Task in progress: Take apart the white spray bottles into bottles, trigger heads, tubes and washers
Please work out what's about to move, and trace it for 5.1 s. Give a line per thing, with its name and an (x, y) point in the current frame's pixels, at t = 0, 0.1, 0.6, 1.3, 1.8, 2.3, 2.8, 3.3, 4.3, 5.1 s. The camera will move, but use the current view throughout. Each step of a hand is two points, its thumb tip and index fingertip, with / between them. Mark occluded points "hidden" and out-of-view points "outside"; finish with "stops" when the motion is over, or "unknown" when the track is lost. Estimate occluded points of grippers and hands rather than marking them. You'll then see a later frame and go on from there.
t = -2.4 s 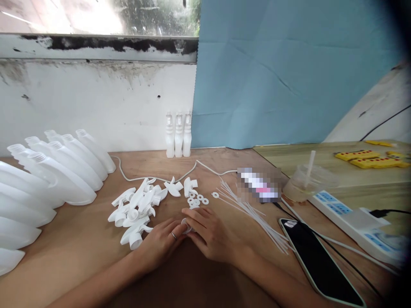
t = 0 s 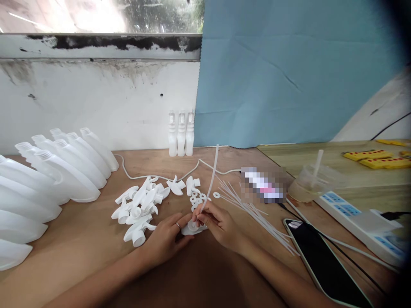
white trigger head: (193, 228) (192, 228) (190, 229) (191, 218) (217, 185) (225, 187) (244, 182) (218, 190) (212, 204) (212, 204)
thin plastic tube: (212, 182) (209, 192) (200, 195) (150, 177) (178, 160) (192, 189) (201, 179) (198, 195) hidden hidden
white plastic bottle: (72, 179) (72, 179) (72, 179) (72, 179) (66, 176) (91, 171) (126, 191) (145, 202) (158, 213) (160, 213)
left hand: (190, 236)/(196, 216) (191, 236)/(196, 217) (191, 236)/(197, 217) (187, 229)/(184, 214) (91, 172)/(45, 165) (111, 182)/(84, 170) (134, 201)/(138, 188) (150, 216)/(163, 201) (162, 225)/(178, 216) (165, 227)/(180, 216)
right hand: (200, 215)/(198, 220) (198, 222)/(196, 228) (196, 222)/(198, 230) (194, 227)/(196, 216) (223, 186)/(221, 183) (230, 185)/(226, 184) (249, 178)/(247, 177) (223, 189)/(222, 184) (203, 213)/(206, 200) (204, 208)/(209, 200)

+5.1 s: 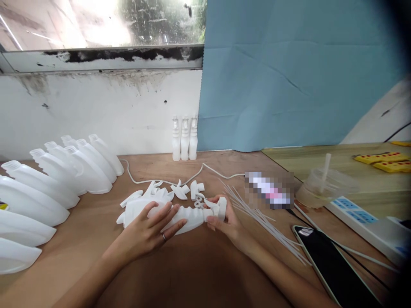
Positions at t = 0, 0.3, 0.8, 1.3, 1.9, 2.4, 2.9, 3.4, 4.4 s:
white trigger head: (217, 210) (217, 209) (217, 210) (224, 208) (223, 207) (225, 206) (227, 205) (230, 205) (239, 197)
white plastic bottle: (164, 218) (164, 218) (164, 218) (171, 214) (172, 216) (172, 216) (173, 218) (174, 219) (195, 261)
left hand: (169, 232)/(184, 222) (170, 233)/(185, 222) (170, 234)/(186, 222) (173, 231)/(177, 200) (171, 230)/(175, 201) (171, 230)/(176, 202) (173, 230)/(175, 201) (173, 233)/(176, 201) (188, 244)/(199, 235)
right hand: (208, 213)/(214, 205) (207, 213)/(212, 202) (209, 213)/(212, 199) (215, 206)/(218, 198) (213, 208)/(218, 198) (214, 211)/(222, 201) (218, 206)/(218, 198) (226, 232)/(211, 196) (237, 211)/(217, 193)

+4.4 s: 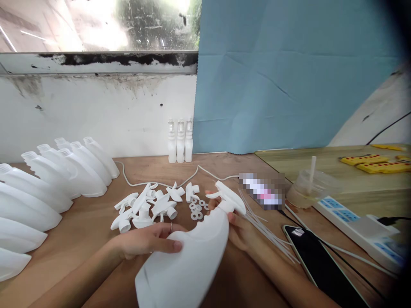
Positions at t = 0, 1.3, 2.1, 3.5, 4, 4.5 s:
white trigger head: (228, 198) (161, 126) stops
white plastic bottle: (186, 261) (164, 149) stops
white trigger head: (163, 207) (163, 207) (169, 208) (181, 235) (181, 232) (185, 232)
white ring washer: hidden hidden (214, 201) (202, 194) (181, 228) hidden
left hand: (181, 246)/(193, 237) (165, 149)/(161, 148) (170, 216)/(179, 215) (185, 246)/(185, 230) (183, 238)/(185, 223) (184, 239)/(184, 233)
right hand: (228, 212)/(211, 195) (207, 207)/(202, 208) (218, 203)/(212, 201) (210, 207)/(201, 194) (194, 232)/(181, 231) (190, 237)/(184, 230)

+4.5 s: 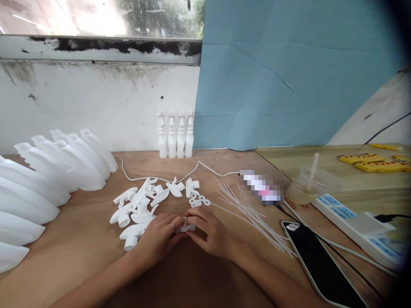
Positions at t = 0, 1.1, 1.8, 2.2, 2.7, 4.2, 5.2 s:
white trigger head: (185, 227) (184, 226) (186, 227) (188, 228) (191, 232) (190, 232) (186, 227)
thin plastic tube: (236, 215) hidden (244, 205) (244, 201) (227, 187) (222, 203) (168, 181)
left hand: (185, 233)/(184, 228) (182, 233)/(183, 220) (183, 234)/(183, 225) (185, 236)/(187, 225) (189, 241)/(191, 224) (188, 242)/(191, 225) (193, 233)/(188, 220)
right hand: (191, 231)/(184, 224) (204, 208)/(198, 201) (224, 191)/(219, 189) (219, 191)/(215, 189) (200, 215)/(197, 222) (193, 225)/(194, 230) (201, 233)/(186, 222)

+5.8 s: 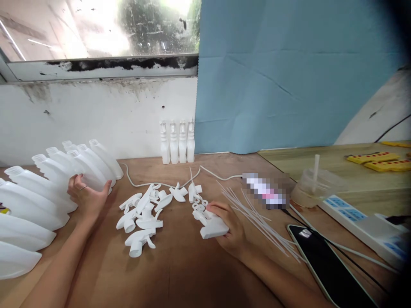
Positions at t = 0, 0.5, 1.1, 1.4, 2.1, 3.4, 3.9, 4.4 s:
white trigger head: (212, 224) (226, 208) (245, 185) (243, 185) (232, 187) (218, 206) stops
thin plastic tube: (194, 186) (198, 200) (211, 175) (207, 181) (210, 190) hidden hidden hidden
white plastic bottle: (91, 175) (108, 171) (145, 191) (145, 192) (159, 197) (170, 212) stops
left hand: (111, 180)/(83, 172) (122, 186)/(99, 170) (141, 201)/(144, 187) (140, 202)/(146, 188) (149, 210)/(159, 195) (163, 224)/(180, 212) stops
right hand: (209, 223)/(208, 209) (215, 213)/(216, 200) (251, 181)/(241, 184) (246, 182)/(238, 185) (228, 189)/(226, 186) (209, 209)/(213, 201) stops

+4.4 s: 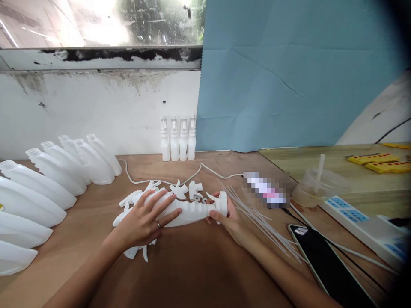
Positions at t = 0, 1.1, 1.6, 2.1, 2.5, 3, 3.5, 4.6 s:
white trigger head: (219, 205) (231, 212) (236, 207) (245, 203) (118, 125) (151, 122) stops
white plastic bottle: (172, 211) (181, 222) (185, 220) (190, 245) (142, 155) (156, 147) stops
white trigger head: (164, 200) (164, 200) (164, 200) (164, 200) (164, 200) (164, 200) (164, 200) (192, 225)
left hand: (163, 224)/(181, 210) (168, 236)/(188, 219) (170, 234)/(190, 220) (178, 231)/(182, 211) (141, 159)/(132, 152) (159, 152)/(151, 144) (160, 159)/(154, 148) (192, 233)/(193, 217)
right hand: (212, 210)/(215, 198) (222, 214)/(215, 202) (224, 212)/(218, 194) (245, 195)/(221, 190) (211, 210)/(205, 203) (212, 212)/(205, 205) (212, 213)/(204, 207) (208, 210)/(206, 210)

